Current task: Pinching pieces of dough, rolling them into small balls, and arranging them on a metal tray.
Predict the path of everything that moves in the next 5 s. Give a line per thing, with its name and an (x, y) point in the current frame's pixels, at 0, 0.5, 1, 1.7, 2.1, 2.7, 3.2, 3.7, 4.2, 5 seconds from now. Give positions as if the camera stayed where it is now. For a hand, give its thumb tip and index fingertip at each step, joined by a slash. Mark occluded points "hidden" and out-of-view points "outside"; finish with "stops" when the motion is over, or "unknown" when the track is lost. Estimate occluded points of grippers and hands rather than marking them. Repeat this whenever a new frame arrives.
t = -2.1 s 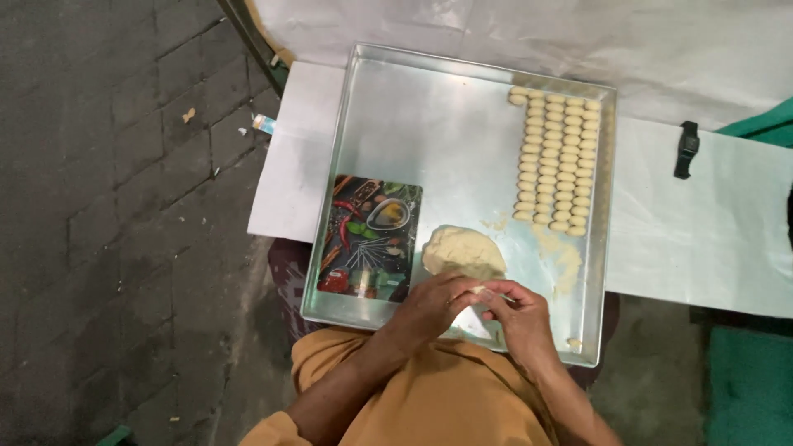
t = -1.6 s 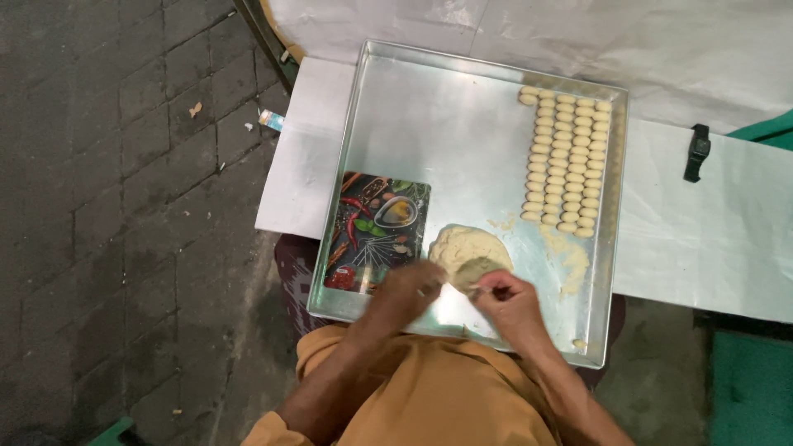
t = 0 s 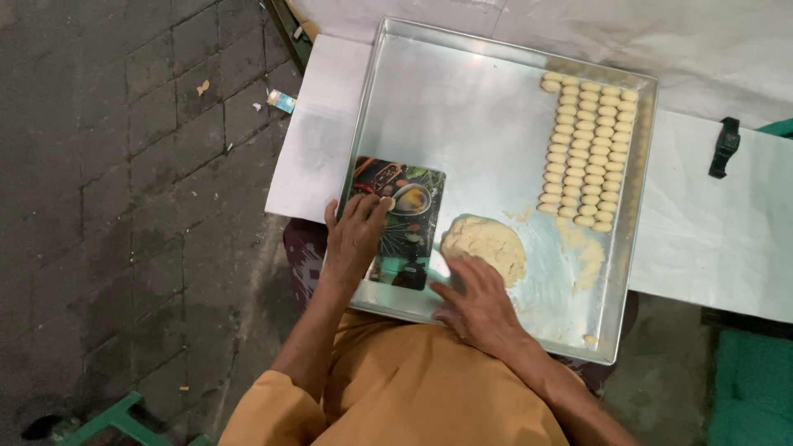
small dough piece: (388, 203) (373, 215) (466, 296) (413, 233) (385, 200) (392, 200) (392, 212) (392, 212) (392, 212) (450, 260)
left hand: (389, 219)/(390, 200) (367, 222)/(370, 207) (470, 304)/(477, 282) (384, 207)/(385, 200) (392, 206)/(392, 188) (398, 206)/(393, 192) (363, 194)/(364, 180) (373, 196)/(373, 182) (384, 201)/(382, 185) (453, 275)/(457, 252)
right hand: (434, 305)/(434, 280) (429, 288)/(430, 262) (475, 292)/(453, 301) (509, 278)/(501, 260) (518, 278)/(511, 262) (519, 273)/(514, 258) (541, 265)/(536, 252) (541, 266)/(535, 255) (542, 265)/(536, 254) (457, 268)/(460, 255)

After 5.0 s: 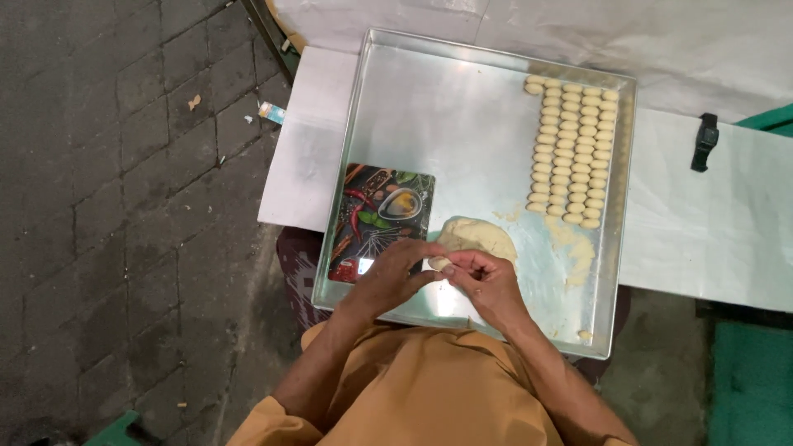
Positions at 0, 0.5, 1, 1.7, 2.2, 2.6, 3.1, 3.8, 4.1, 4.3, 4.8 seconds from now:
small dough piece: (439, 263) (426, 261) (385, 210) (378, 212) (378, 212) (416, 235) hidden hidden hidden hidden hidden
left hand: (442, 277)/(445, 254) (437, 269)/(440, 257) (391, 216)/(384, 203) (356, 201)/(357, 189) (367, 205)/(363, 190) (408, 237)/(403, 246) (407, 241)/(422, 205) (400, 269)/(446, 212) (429, 306)/(463, 245) (393, 248)/(448, 211) (370, 249)/(442, 194)
right hand: (446, 270)/(449, 257) (465, 279)/(466, 267) (487, 261)/(485, 257) (524, 263)/(529, 257) (533, 258)/(524, 263) (517, 257)/(505, 257) (446, 287)/(436, 247) (438, 291)/(499, 215) outside/(446, 341) (448, 316)/(482, 211) (420, 291)/(486, 205)

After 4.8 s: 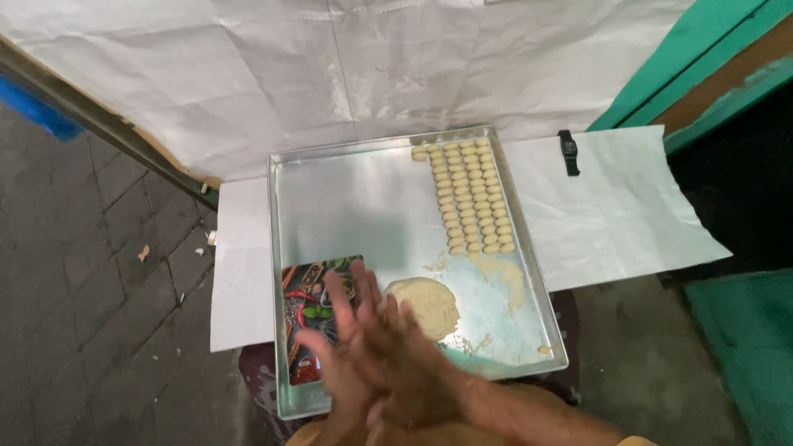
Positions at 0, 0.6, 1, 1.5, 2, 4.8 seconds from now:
left hand: (294, 343)/(335, 275) (358, 334)/(403, 313) (330, 358)/(344, 376) (334, 388)/(359, 315) (308, 345)/(349, 279) (342, 374)/(368, 316)
right hand: (352, 365)/(367, 273) (372, 396)/(351, 322) (357, 411)/(341, 354) (341, 344)/(371, 286) (345, 358)/(366, 276) (351, 360)/(377, 291)

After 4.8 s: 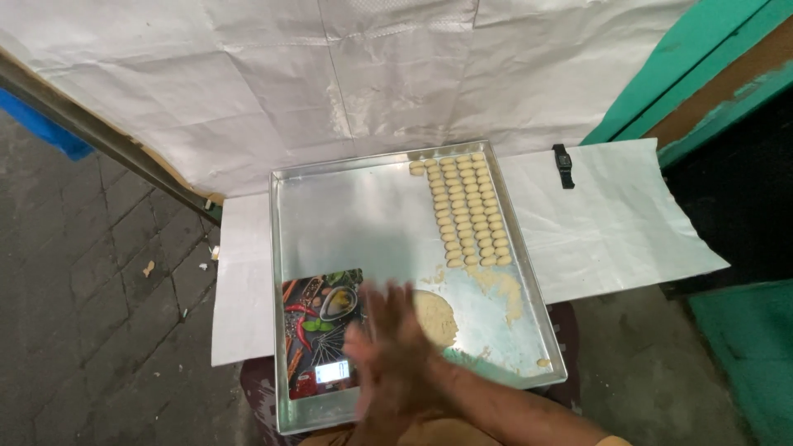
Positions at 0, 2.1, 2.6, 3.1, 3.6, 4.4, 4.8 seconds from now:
left hand: (338, 385)/(363, 327) (330, 365)/(363, 305) (312, 357)/(342, 295) (319, 343)/(353, 282) (310, 340)/(337, 282) (325, 361)/(339, 288) (319, 338)/(341, 283)
right hand: (347, 372)/(370, 302) (355, 408)/(342, 314) (380, 357)/(377, 303) (385, 364)/(375, 292) outside/(312, 370) (420, 302)/(387, 290) (352, 434)/(350, 307)

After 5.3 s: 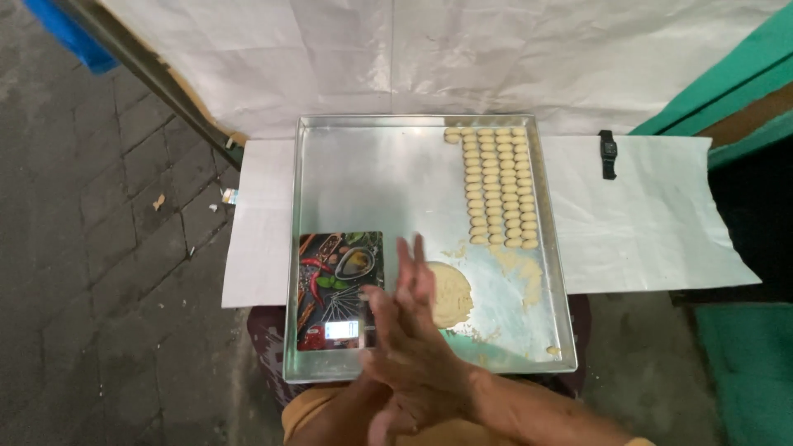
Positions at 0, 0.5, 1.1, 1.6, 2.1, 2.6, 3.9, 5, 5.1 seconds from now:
small dough piece: hidden hidden hidden (405, 319) (419, 270) (454, 145) stops
small dough piece: hidden hidden hidden hidden hidden hidden hidden (427, 312) (392, 297)
left hand: (373, 327)/(382, 264) (364, 376)/(369, 303) (367, 326)/(394, 262) (350, 273)/(399, 241) (343, 279)/(378, 247) (294, 322)/(315, 288) (456, 339)/(458, 307) (429, 319)/(423, 302) (398, 305)/(392, 295)
right hand: (382, 332)/(384, 281) (366, 315)/(382, 260) (399, 306)/(403, 233) (399, 289)/(423, 207) (424, 278)/(420, 265) (461, 150)/(457, 145) (458, 318)/(461, 293) (438, 314)/(435, 308) (433, 308)/(427, 305)

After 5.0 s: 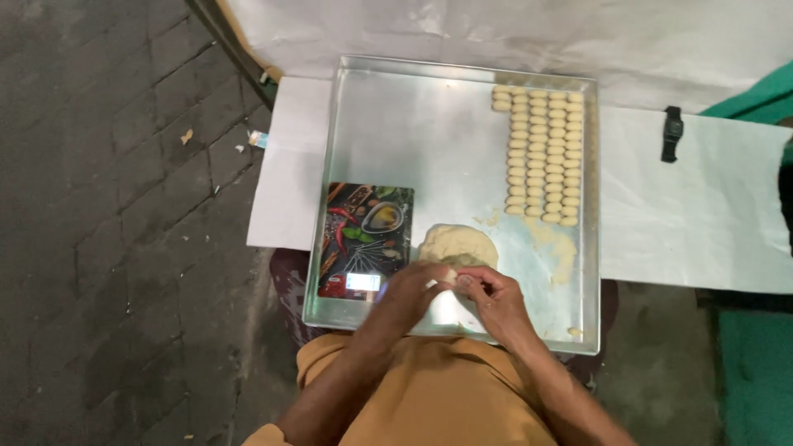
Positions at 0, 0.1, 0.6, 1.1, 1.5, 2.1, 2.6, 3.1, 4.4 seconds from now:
small dough piece: (451, 276) (416, 258) (373, 231) (373, 231) (373, 231) (374, 232) (420, 268) (427, 278) (375, 223)
left hand: (453, 284)/(448, 266) (422, 266)/(416, 256) (355, 219)/(353, 207) (344, 225)/(343, 213) (348, 227)/(349, 215) (383, 239)/(370, 218) (428, 273)/(428, 260) (435, 279)/(435, 274) (354, 218)/(353, 205)
right hand: (462, 280)/(460, 274) (458, 273)/(452, 269) (504, 268)/(497, 264) (503, 262)/(496, 259) (504, 261)/(497, 259) (500, 261)/(493, 257) (430, 267)/(429, 258) (436, 280)/(436, 269) (510, 258)/(506, 273)

